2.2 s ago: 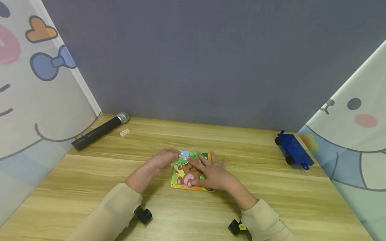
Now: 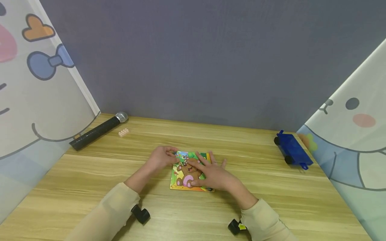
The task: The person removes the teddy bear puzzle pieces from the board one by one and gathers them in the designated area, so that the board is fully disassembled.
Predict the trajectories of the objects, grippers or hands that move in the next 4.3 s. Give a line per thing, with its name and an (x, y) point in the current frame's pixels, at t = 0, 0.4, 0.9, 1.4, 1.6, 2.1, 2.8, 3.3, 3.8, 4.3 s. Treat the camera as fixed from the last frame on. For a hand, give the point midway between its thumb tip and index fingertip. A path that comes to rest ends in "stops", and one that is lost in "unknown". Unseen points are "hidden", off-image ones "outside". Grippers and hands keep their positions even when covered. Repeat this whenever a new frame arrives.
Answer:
blue and green corner puzzle piece: (182, 157) (179, 157) (168, 156) (152, 154) (147, 154) (135, 153) (128, 153) stops
left hand: (177, 158) (173, 157) (162, 156) (146, 154) (140, 154) (127, 154) (120, 152) (121, 150) (148, 152) (170, 157)

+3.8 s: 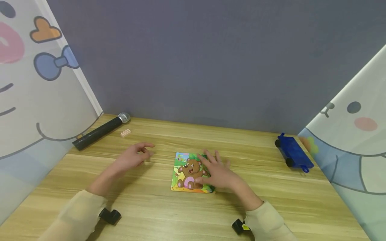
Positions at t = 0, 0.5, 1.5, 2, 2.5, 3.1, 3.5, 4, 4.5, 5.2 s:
green and brown bear-head puzzle piece: (194, 159) (194, 159) (194, 159) (194, 159) (194, 159) (194, 159) (193, 159) (194, 159) (192, 159) (182, 155)
left hand: (150, 152) (171, 157) (187, 165) (188, 167) (188, 167) (188, 163) (188, 163) (188, 164) (186, 160) (173, 153)

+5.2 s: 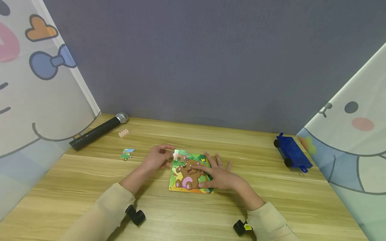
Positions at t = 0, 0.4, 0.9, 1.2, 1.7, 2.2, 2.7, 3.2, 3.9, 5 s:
green and brown bear-head puzzle piece: (180, 155) (172, 155) (162, 154) (153, 152) (144, 153) stops
left hand: (171, 154) (163, 153) (152, 151) (143, 150) (135, 151) (134, 151) (136, 149) (155, 154) (170, 158) (195, 163)
right hand: (194, 179) (199, 173) (203, 172) (204, 171) unknown

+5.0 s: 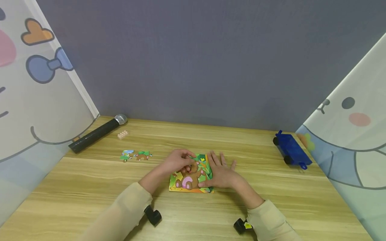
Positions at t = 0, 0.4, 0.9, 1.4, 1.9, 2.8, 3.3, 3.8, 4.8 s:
green and orange corner puzzle piece: (203, 159) (203, 159) (203, 159) (203, 159) (202, 159) (201, 157) (197, 154) (190, 153) (167, 152)
left hand: (195, 163) (199, 164) (198, 163) (198, 162) (199, 162) (197, 158) (193, 154) (186, 154) (160, 153)

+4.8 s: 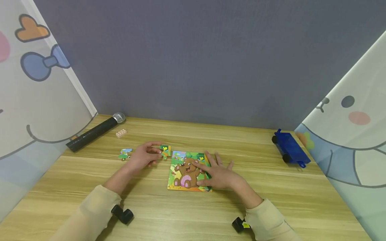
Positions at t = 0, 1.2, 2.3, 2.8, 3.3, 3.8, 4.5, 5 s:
green and orange corner puzzle piece: (165, 151) (157, 153) stops
yellow and brown bear-paw puzzle piece: (177, 169) (177, 169) (178, 169) (177, 169) (178, 168) (178, 168) (174, 166) (161, 167)
left hand: (158, 152) (149, 152) (175, 169) (175, 172) (175, 171) (175, 169) (168, 165) (155, 165)

